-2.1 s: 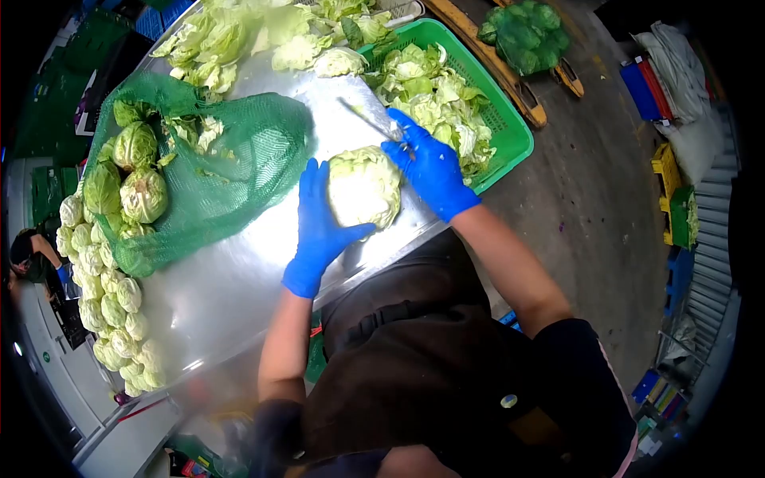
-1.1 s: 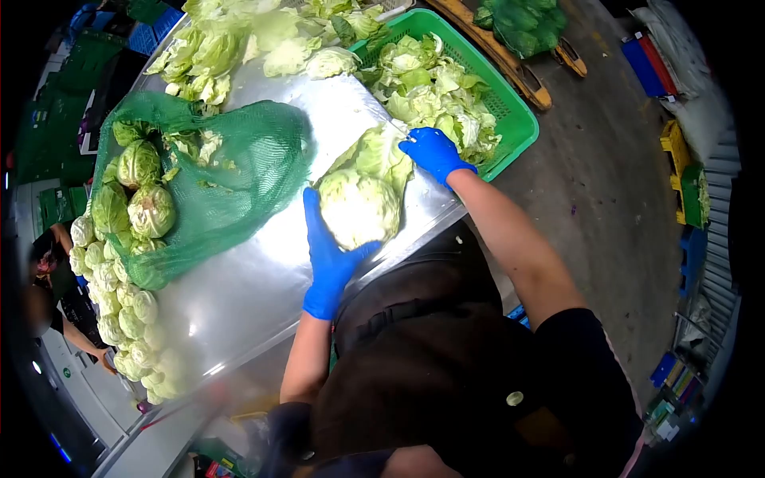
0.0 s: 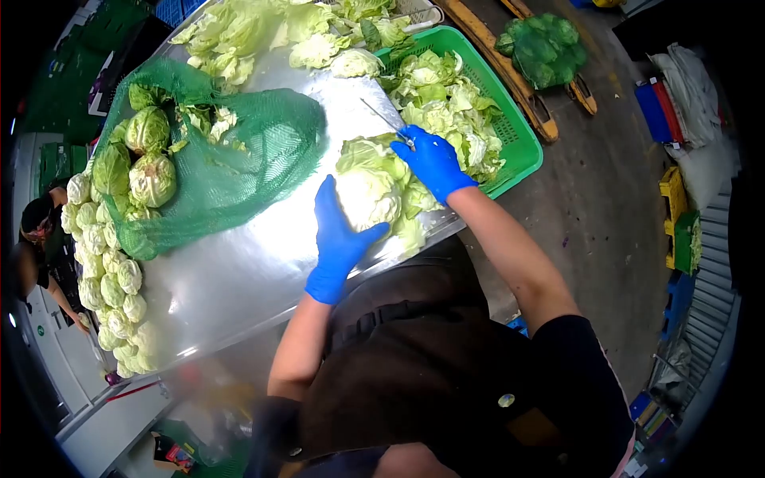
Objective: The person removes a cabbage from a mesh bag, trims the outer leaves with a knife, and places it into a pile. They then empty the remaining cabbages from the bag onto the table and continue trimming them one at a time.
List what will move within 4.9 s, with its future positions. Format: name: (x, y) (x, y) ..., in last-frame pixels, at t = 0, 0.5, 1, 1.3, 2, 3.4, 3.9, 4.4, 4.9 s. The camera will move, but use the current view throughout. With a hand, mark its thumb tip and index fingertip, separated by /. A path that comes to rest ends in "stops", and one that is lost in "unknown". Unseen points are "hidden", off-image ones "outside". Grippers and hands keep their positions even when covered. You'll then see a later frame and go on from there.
pale green cabbage: (367, 200) (374, 206) (359, 200) (357, 202) (356, 195) (352, 233) (356, 205) (366, 184) (366, 186)
curved knife: (392, 127) (379, 165) (384, 153) (359, 182) (366, 194) (383, 171) (355, 159) (399, 144) (371, 179)
bunch of loose cabbage leaves: (392, 173) (400, 203) (400, 203) (400, 203) (400, 203) (398, 191) (461, 157) stops
left hand: (386, 225)/(328, 177) (391, 232)/(323, 190) (377, 227)/(316, 187) (373, 219)/(325, 171) (372, 220)/(317, 177) (372, 260)/(307, 219) (367, 239)/(313, 190) (386, 198)/(329, 166) (386, 194)/(336, 165)
right hand: (389, 148)/(397, 133) (375, 182)/(378, 163) (380, 186)/(381, 148) (376, 194)/(365, 175) (381, 202)/(379, 164) (384, 175)/(392, 171) (361, 189)/(360, 166) (401, 165)/(413, 135) (388, 186)/(385, 155)

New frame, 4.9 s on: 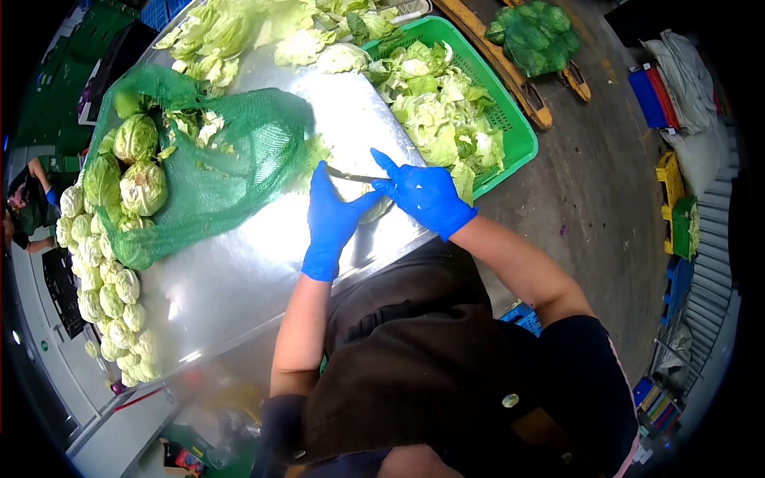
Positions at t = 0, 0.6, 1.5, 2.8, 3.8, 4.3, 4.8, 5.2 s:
pale green cabbage: (357, 185) (373, 205) (347, 211) (359, 232) (313, 227) (333, 222) (332, 228) (335, 228)
curved knife: (362, 178) (381, 164) (404, 147) hidden (394, 165) (346, 199) (333, 189) (314, 225)
left hand: (378, 193)/(325, 165) (389, 231)/(333, 187) (356, 243)/(309, 202) (373, 263)/(325, 207) (319, 243)/(284, 201) (350, 236)/(307, 188) (338, 236)/(305, 199) (308, 220)/(311, 202)
right hand: (379, 184)/(376, 152) (381, 154)/(386, 139) (398, 159)/(405, 147) (362, 183)/(362, 171) (395, 172)/(399, 159) (342, 210)/(341, 192) (352, 215)/(355, 201) (339, 239)/(325, 200)

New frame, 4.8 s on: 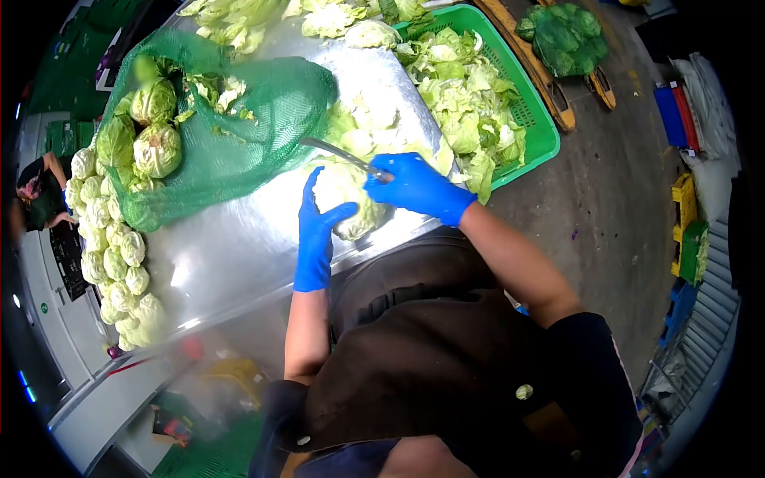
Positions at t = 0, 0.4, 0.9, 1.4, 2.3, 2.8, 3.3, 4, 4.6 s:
pale green cabbage: (348, 200) (350, 200) (347, 188) (333, 202) (307, 213) (343, 184) (366, 174) (375, 187) (365, 168)
curved knife: (353, 159) (330, 192) (402, 124) (467, 70) (400, 180) (379, 129) (377, 174) (403, 109) (361, 159)
pale cabbage leaf: hidden hidden (378, 151) (432, 139) stops
left hand: (353, 207)/(323, 168) (324, 188)/(328, 172) (329, 189)/(325, 165) (282, 221)/(295, 187) (262, 220)/(276, 186) (320, 206)/(313, 168) (394, 202)/(328, 155) (398, 214)/(340, 170) (392, 198)/(325, 155)
right hand: (370, 187)/(374, 173) (355, 209)/(345, 168) (378, 183)/(389, 125) (444, 112)/(437, 102) (391, 180)/(381, 184) (391, 179)/(375, 140) (392, 186)/(392, 148) (392, 139)/(399, 129) (379, 169)/(381, 144)

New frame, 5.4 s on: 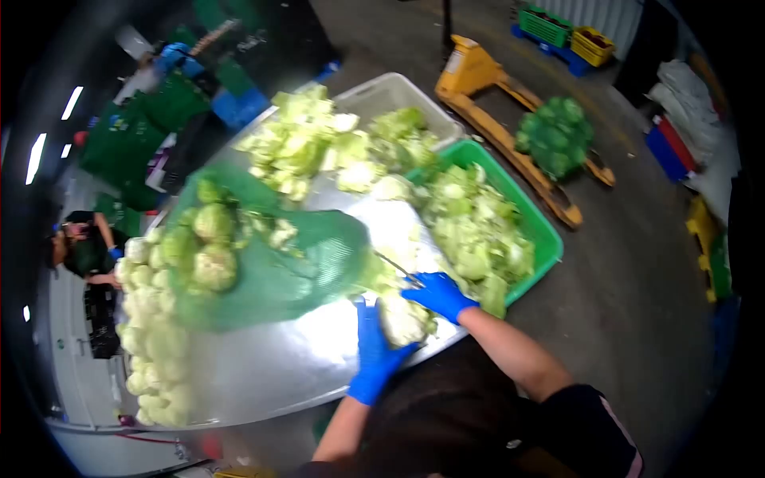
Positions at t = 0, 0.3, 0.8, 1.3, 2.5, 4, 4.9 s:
pale green cabbage: (403, 317) (399, 323) (373, 336) (378, 327) (371, 333) (341, 332) (345, 337)
curved knife: (399, 269) (404, 276) (434, 242) hidden (385, 299) (377, 286) (365, 300)
left hand: (415, 343)/(374, 303) (412, 345)/(375, 304) (387, 348)/(345, 322) (396, 338)/(355, 308) (386, 345)/(342, 325) (308, 353)/(321, 320) (306, 340)/(328, 320)
right hand: (401, 297)/(408, 283) (415, 287)/(414, 275) (435, 255)/(439, 242) (377, 318)/(388, 302) (378, 316)/(381, 319) (369, 319)/(371, 312) (373, 335)/(376, 315)

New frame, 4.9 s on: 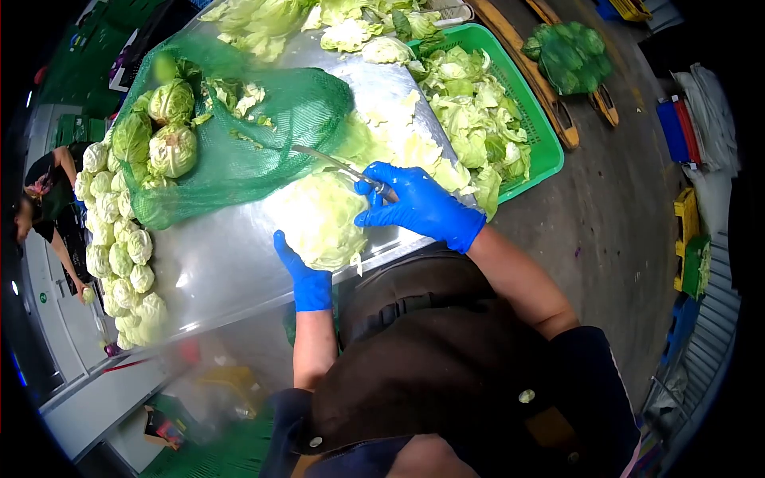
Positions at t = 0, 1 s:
curved knife: (353, 173) (372, 154)
left hand: (272, 227)/(299, 200) (285, 224)/(314, 193)
right hand: (361, 221)/(365, 194) (361, 205)/(364, 179)

